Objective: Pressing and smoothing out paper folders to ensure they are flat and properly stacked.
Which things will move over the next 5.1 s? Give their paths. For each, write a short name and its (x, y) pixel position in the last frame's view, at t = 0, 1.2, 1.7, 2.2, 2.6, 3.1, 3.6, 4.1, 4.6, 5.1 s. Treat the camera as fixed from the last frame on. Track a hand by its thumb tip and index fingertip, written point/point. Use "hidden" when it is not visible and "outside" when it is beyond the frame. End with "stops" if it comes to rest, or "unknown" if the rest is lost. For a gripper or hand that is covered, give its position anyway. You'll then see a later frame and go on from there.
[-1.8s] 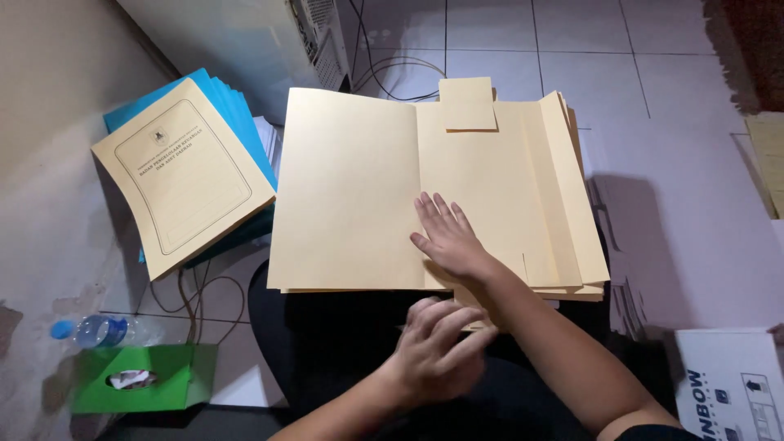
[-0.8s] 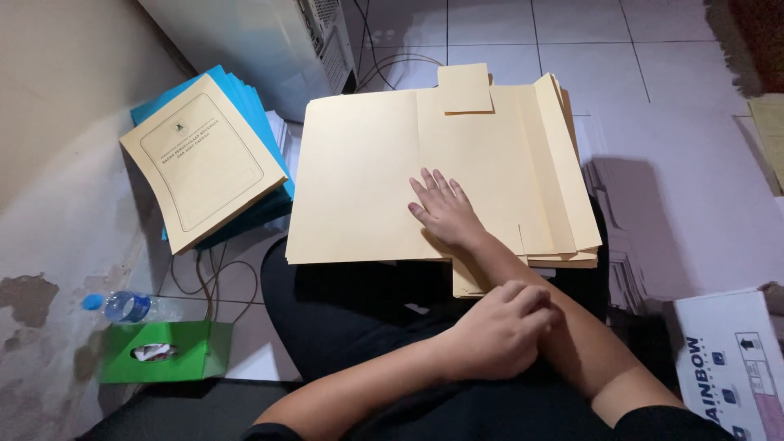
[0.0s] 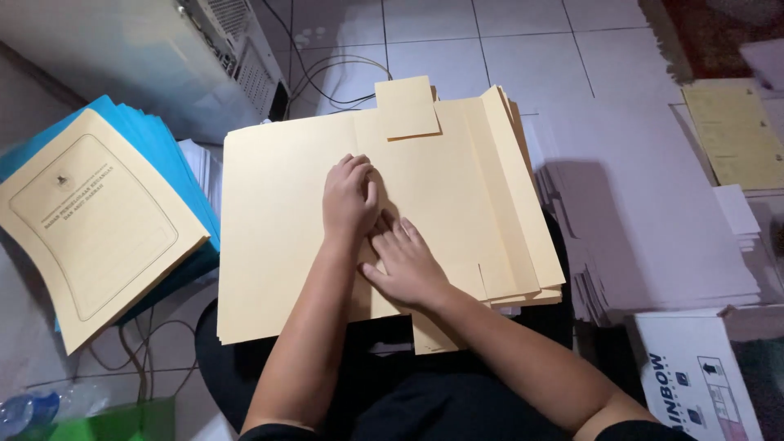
cream paper folder with flaps: (377, 214) (376, 216) (373, 207) (367, 212) (367, 212) (363, 207) (368, 202) (378, 211) stops
left hand: (369, 180)/(372, 170) (371, 187)/(371, 168) (369, 184)/(371, 168) (371, 187)/(373, 176) (372, 186)/(375, 178) (357, 175)/(360, 166) (350, 176)/(357, 170) (348, 175)/(357, 168) (265, 184)/(231, 184) (264, 185)/(227, 185)
right hand: (351, 267)/(371, 244) (460, 145)/(475, 118) (456, 170)/(469, 138) (479, 287)/(483, 228) (436, 353)/(413, 268) (359, 162)/(374, 125) (370, 116)/(381, 107) (448, 128)/(468, 98) (493, 168)/(528, 140) (487, 206)/(511, 175)

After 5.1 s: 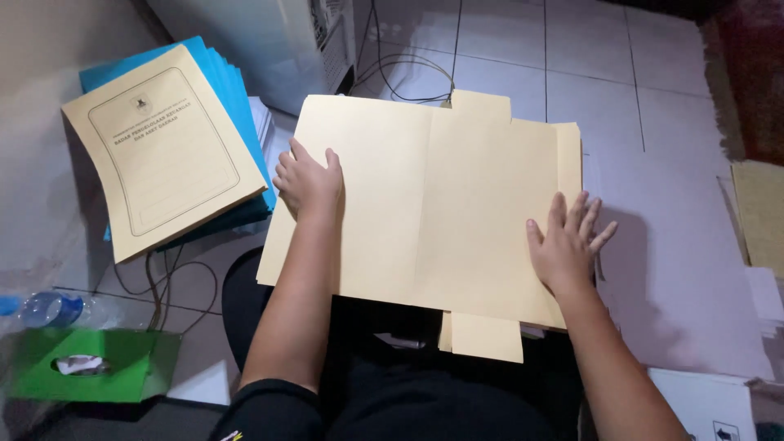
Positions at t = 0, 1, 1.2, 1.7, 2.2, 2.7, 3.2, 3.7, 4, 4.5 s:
cream paper folder with printed cover: (165, 149) (165, 149) (165, 149) (165, 149) (166, 148) (218, 171) (231, 176) (222, 185) (224, 178) (284, 172)
left hand: (328, 151)/(293, 143) (325, 146)/(298, 137) (326, 148)/(297, 138) (276, 185)/(245, 161) (252, 194)/(234, 172) (262, 179)/(268, 169) (320, 241)/(298, 195) (302, 224)/(308, 201) (300, 211)/(302, 204) (361, 243)/(367, 239)
right hand: (532, 223)/(561, 199) (400, 127)/(420, 105) (385, 146)/(403, 120) (341, 209)/(357, 170) (340, 207)/(354, 168) (343, 204)/(356, 168) (343, 203)/(354, 167) (348, 201)/(355, 166) (348, 189)/(354, 165) (365, 191)/(371, 177)

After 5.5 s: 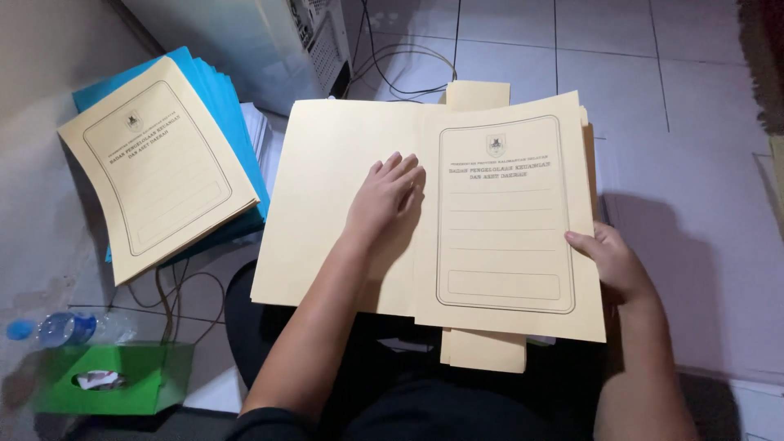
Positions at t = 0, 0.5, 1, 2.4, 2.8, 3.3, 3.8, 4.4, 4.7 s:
cream paper folder with printed cover: (506, 214) (504, 213) (489, 201) (429, 216) (429, 216) (429, 216) (415, 216) stops
left hand: (412, 188)/(411, 197) (425, 203)/(432, 177) (423, 196)/(427, 186) (285, 243)/(249, 228) (460, 188)/(456, 169) (447, 180)/(445, 157) (443, 185)/(437, 155) (440, 179)/(427, 151) (434, 173)/(420, 145)
right hand: (568, 235)/(551, 231) (563, 232)/(547, 230) (582, 191)/(592, 201) (412, 289)/(415, 237) (420, 260)/(432, 250) (451, 235)/(472, 202) (525, 232)/(558, 207) (519, 148)/(538, 121) (520, 158)/(535, 128)

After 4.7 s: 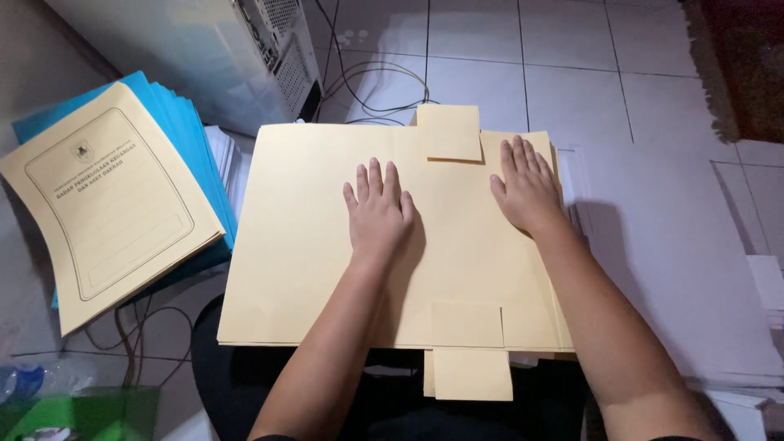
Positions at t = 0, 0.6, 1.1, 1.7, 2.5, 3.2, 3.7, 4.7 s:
left hand: (406, 195)/(391, 167) (400, 199)/(387, 172) (404, 200)/(389, 169) (397, 193)/(386, 165) (396, 191)/(382, 164) (399, 191)/(383, 163) (391, 190)/(381, 159) (378, 325)/(378, 301)
right hand: (492, 176)/(505, 146) (476, 380)/(477, 282) (412, 285)/(420, 243) (401, 154)/(435, 131) (503, 284)/(537, 249) (478, 147)/(516, 130) (407, 164)/(423, 128) (348, 261)/(350, 218)

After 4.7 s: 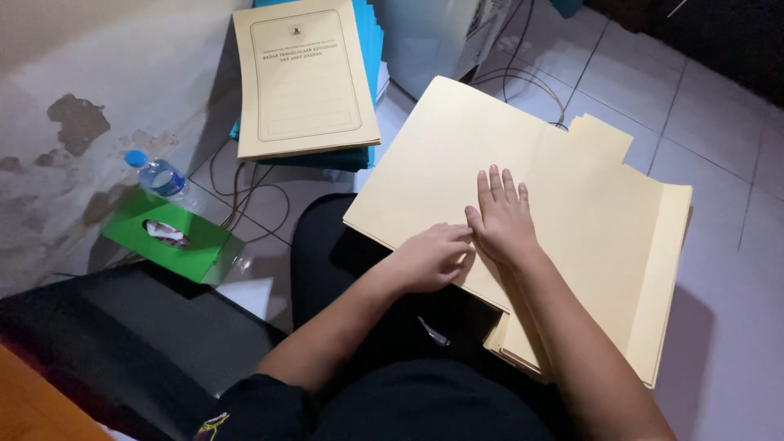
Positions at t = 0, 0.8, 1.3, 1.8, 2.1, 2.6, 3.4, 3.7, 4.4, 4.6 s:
cream paper folder with printed cover: (304, 76) (304, 76) (304, 76) (304, 76) (304, 76) (307, 78) (333, 100) (355, 129) (595, 241) (591, 237)
left hand: (464, 272)/(472, 253) (378, 136)/(358, 125) (367, 136)/(374, 131) (374, 147)/(379, 131) (374, 142)/(376, 124) (380, 135)/(373, 117) (400, 185)/(394, 146) (411, 191)/(429, 164) (513, 216)/(526, 195) (512, 221)/(527, 197)
right hand: (466, 209)/(480, 176) (455, 192)/(474, 167) (455, 191)/(473, 168) (455, 191)/(473, 168) (454, 191)/(471, 168) (455, 191)/(472, 169) (455, 189)/(472, 166) (466, 184)/(464, 175) (613, 303)/(640, 280) (618, 305)/(661, 271)

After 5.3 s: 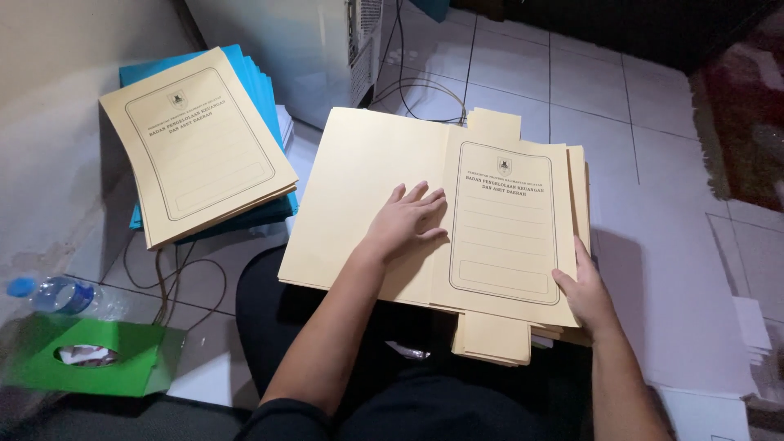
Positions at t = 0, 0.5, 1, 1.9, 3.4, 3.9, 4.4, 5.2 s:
cream paper folder with printed cover: (505, 222) (508, 225) (509, 221) (518, 193) (448, 216) (448, 216) (448, 216) (438, 220)
left hand: (448, 232)/(446, 199) (450, 238)/(448, 202) (448, 238)/(450, 198) (435, 223)/(448, 205) (412, 199)/(418, 171) (403, 199)/(406, 168) (448, 209)/(449, 185) (441, 198)/(432, 175)
right hand: (561, 272)/(579, 235) (560, 270)/(575, 234) (582, 261)/(580, 241) (531, 211)/(522, 190) (431, 215)/(437, 185) (429, 193)/(438, 166) (470, 246)/(477, 215) (529, 253)/(552, 228)

